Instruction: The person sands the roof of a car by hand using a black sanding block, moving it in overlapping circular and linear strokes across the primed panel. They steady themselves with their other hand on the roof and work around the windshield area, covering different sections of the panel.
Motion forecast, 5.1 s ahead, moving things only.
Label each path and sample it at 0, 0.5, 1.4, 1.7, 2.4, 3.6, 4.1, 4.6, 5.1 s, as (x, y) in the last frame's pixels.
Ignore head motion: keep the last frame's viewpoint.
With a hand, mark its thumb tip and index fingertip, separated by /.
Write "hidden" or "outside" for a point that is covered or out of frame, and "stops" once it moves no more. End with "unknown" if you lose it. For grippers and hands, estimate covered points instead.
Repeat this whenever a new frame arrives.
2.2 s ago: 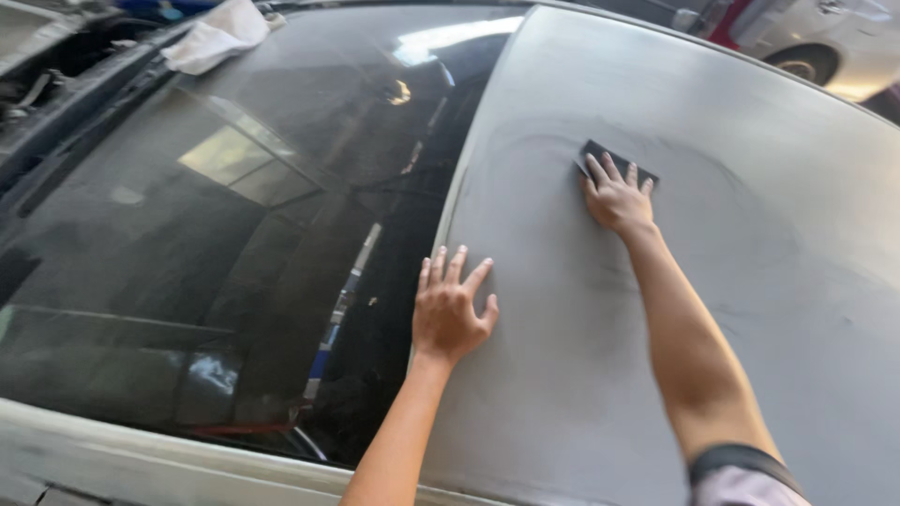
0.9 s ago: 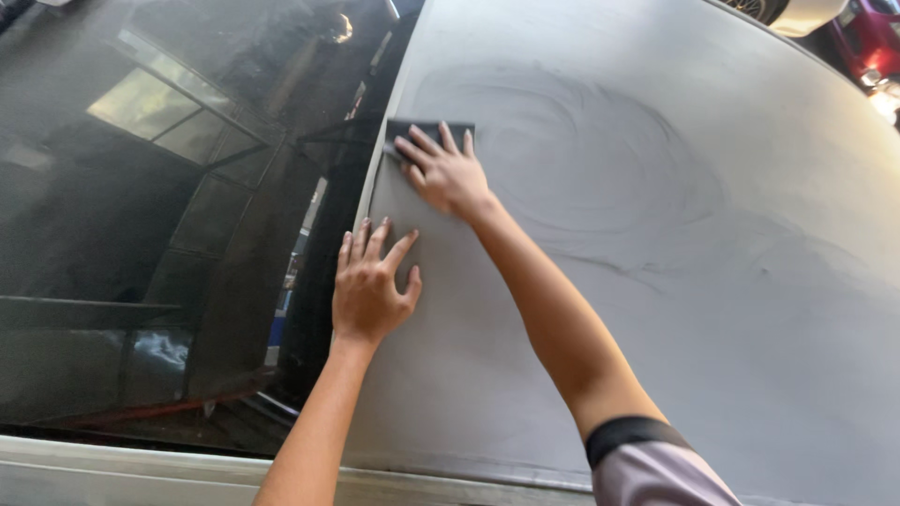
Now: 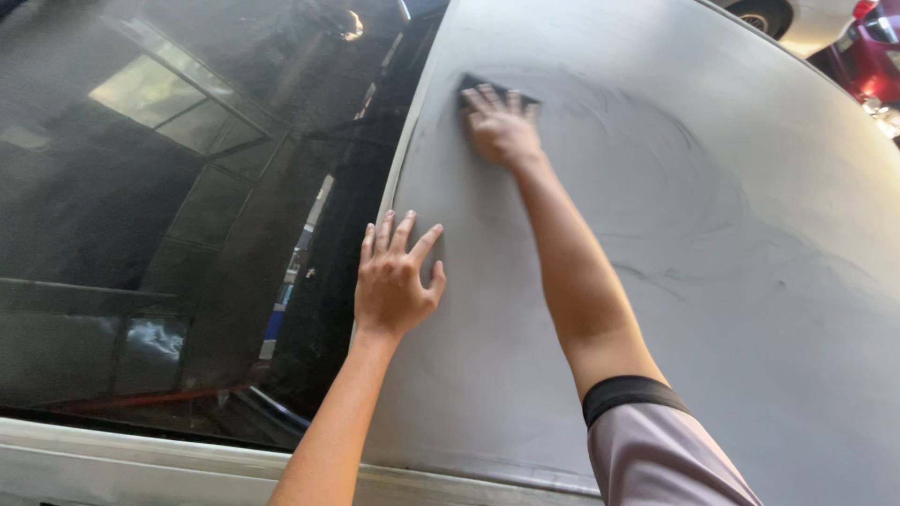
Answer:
black sanding block: (496, 100) (463, 197) (468, 156) (615, 140) (506, 98) (476, 175) (551, 115) (490, 102) (530, 230)
right hand: (476, 118)/(477, 91) (448, 229)/(442, 190) (453, 183)/(447, 149) (581, 153)/(588, 126) (472, 111)/(477, 86) (458, 207)/(452, 170) (522, 137)/(522, 106) (476, 126)/(474, 95) (518, 263)/(509, 223)

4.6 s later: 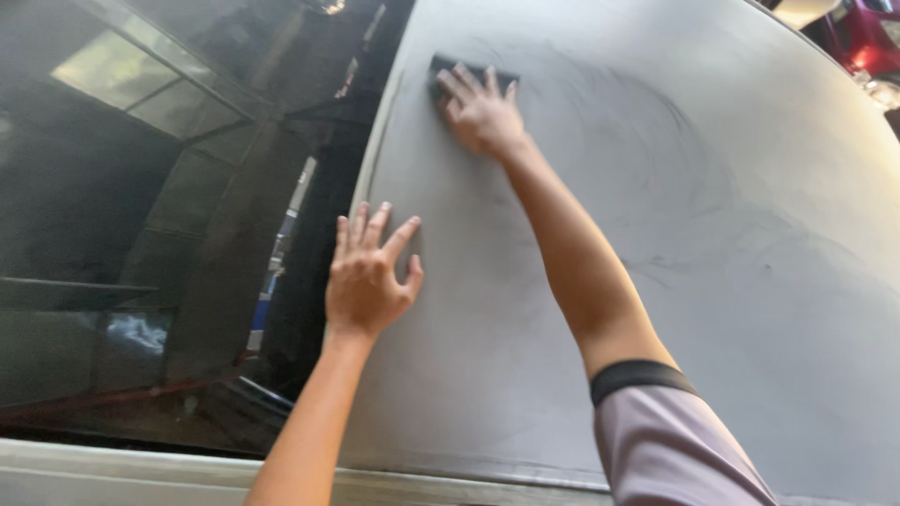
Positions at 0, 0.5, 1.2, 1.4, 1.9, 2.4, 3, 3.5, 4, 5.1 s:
black sanding block: (472, 80) (515, 216) (579, 208) (512, 164) (616, 243) (607, 200) (592, 211) (687, 230) (614, 220) (723, 167)
left hand: (412, 257)/(414, 216) (409, 257)/(416, 220) (411, 250)/(416, 215) (405, 245)/(412, 209) (385, 241)/(393, 207) (532, 263)/(560, 219) (561, 218)/(611, 206) (669, 258)/(705, 248) (603, 253)/(626, 238) (724, 197)/(734, 175)
right hand: (458, 106)/(456, 73) (503, 250)/(494, 209) (555, 232)/(551, 194) (489, 190)/(488, 155) (586, 266)/(585, 227) (582, 217)/(581, 188) (714, 320)/(721, 282) (713, 335)/(717, 296) (709, 342)/(714, 303) (719, 344)/(722, 304)

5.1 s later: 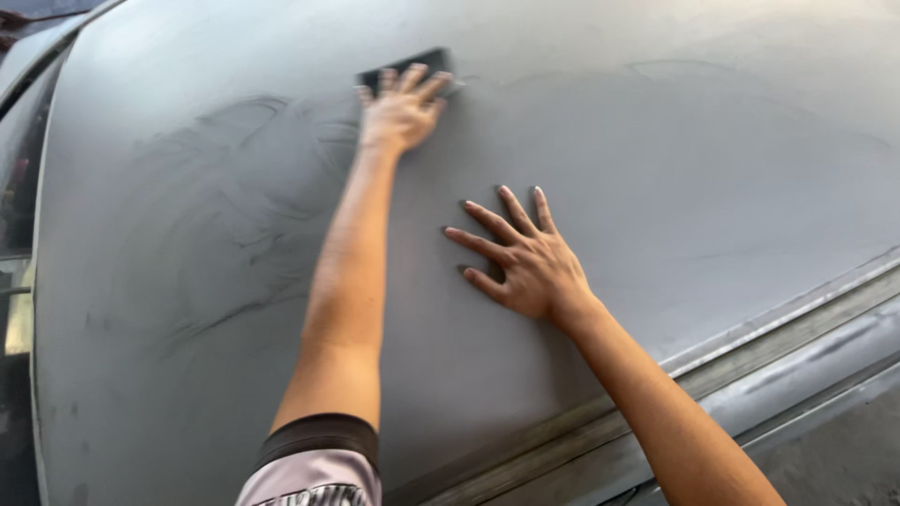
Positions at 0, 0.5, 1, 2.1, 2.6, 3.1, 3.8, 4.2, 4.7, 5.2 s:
black sanding block: (406, 80) (414, 182) (250, 182) (420, 105) (353, 201) (217, 151) (303, 97) (404, 206) (205, 160) (427, 93)
left hand: (430, 104)/(431, 74) (428, 217)/(445, 181) (287, 216)/(293, 176) (435, 143)/(440, 109) (371, 244)/(381, 204) (271, 158)/(264, 127) (348, 112)/(341, 87) (428, 237)/(436, 201) (256, 179)/(251, 147) (448, 123)/(452, 93)
right hand: (464, 272)/(449, 227) (460, 273)/(444, 230) (457, 275)/(443, 231) (461, 269)/(456, 213) (458, 272)/(453, 217) (464, 272)/(458, 217) (461, 267)/(449, 210) (461, 267)/(461, 201) (466, 266)/(474, 197) (465, 265)/(474, 198)

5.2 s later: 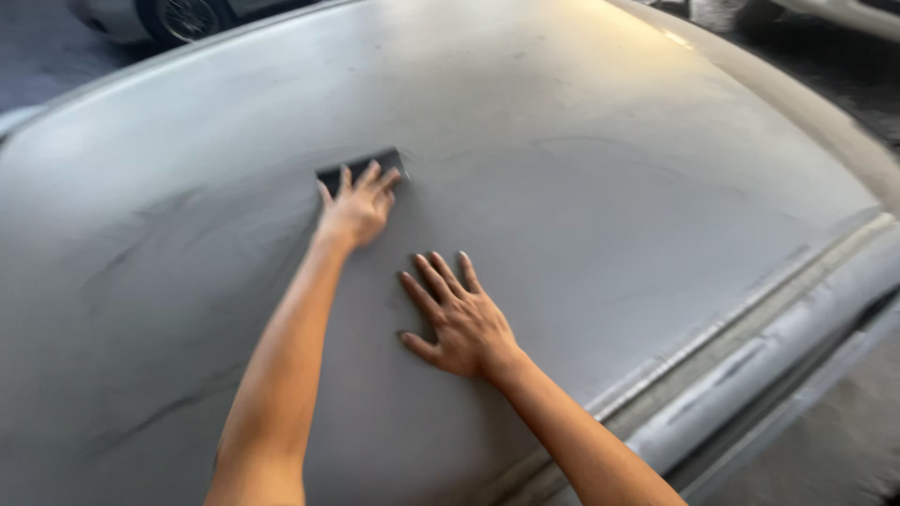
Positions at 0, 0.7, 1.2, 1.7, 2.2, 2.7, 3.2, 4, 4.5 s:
black sanding block: (361, 177) (391, 202) (242, 295) (253, 177) (323, 263) (184, 263) (382, 172) (406, 186) (201, 310)
left hand: (383, 203)/(386, 176) (406, 230)/(416, 201) (285, 313)/(281, 274) (299, 181)/(287, 156) (339, 300)/(349, 262) (231, 274)/(227, 244) (406, 194)/(408, 167) (422, 214)/(431, 186) (233, 336)/(238, 295)

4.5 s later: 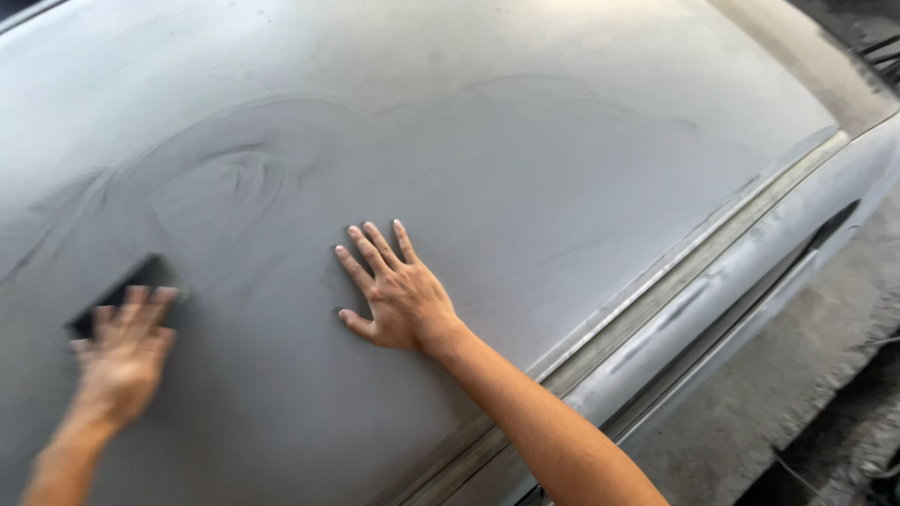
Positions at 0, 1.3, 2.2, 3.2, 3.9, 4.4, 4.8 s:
black sanding block: (127, 302) (176, 161) (85, 271) (213, 253) (110, 298) (226, 134) (98, 332)
left hand: (170, 325)/(169, 281) (219, 165)/(213, 141) (139, 270)/(129, 234) (253, 285)/(256, 245) (170, 307)/(155, 269) (263, 141)/(254, 115) (155, 352)/(141, 307)
right hand: (342, 312)/(342, 246) (346, 307)/(346, 243) (351, 306)/(348, 246) (352, 300)/(349, 242) stops

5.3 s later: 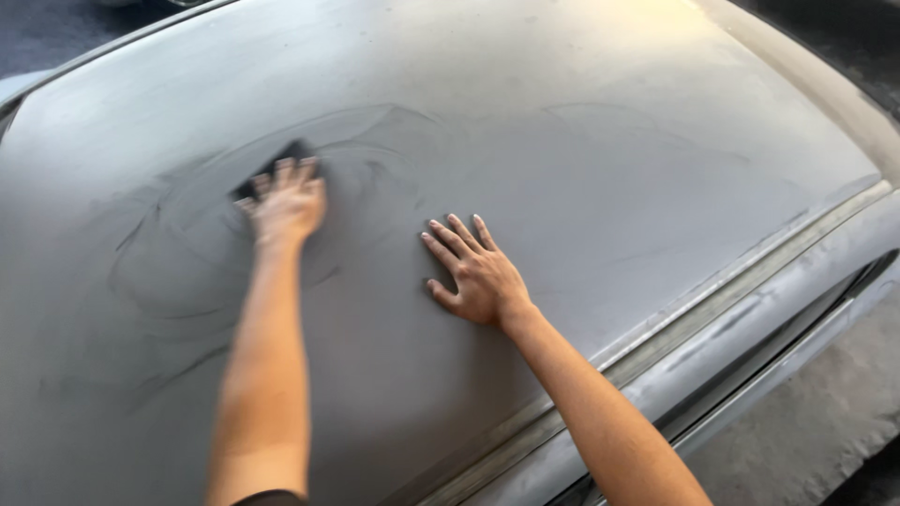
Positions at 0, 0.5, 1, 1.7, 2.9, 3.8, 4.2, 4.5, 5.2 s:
black sanding block: (276, 174) (345, 225) (152, 264) (223, 240) (426, 193) (483, 166) (214, 204) (413, 218) (279, 245)
left hand: (313, 189)/(303, 163) (366, 251)/(367, 220) (208, 254)/(189, 228) (275, 232)/(257, 204) (451, 223)/(453, 190) (508, 192)/(509, 161) (273, 198)/(255, 170) (435, 246)/(440, 212) (322, 264)/(315, 230)
right hand: (429, 283)/(428, 231) (421, 281)/(422, 229) (422, 282)/(421, 232) (512, 368)/(496, 341) (460, 319)/(454, 271) (461, 308)/(456, 264) (449, 312)/(439, 266) (448, 314)/(439, 266) (442, 314)/(434, 263)

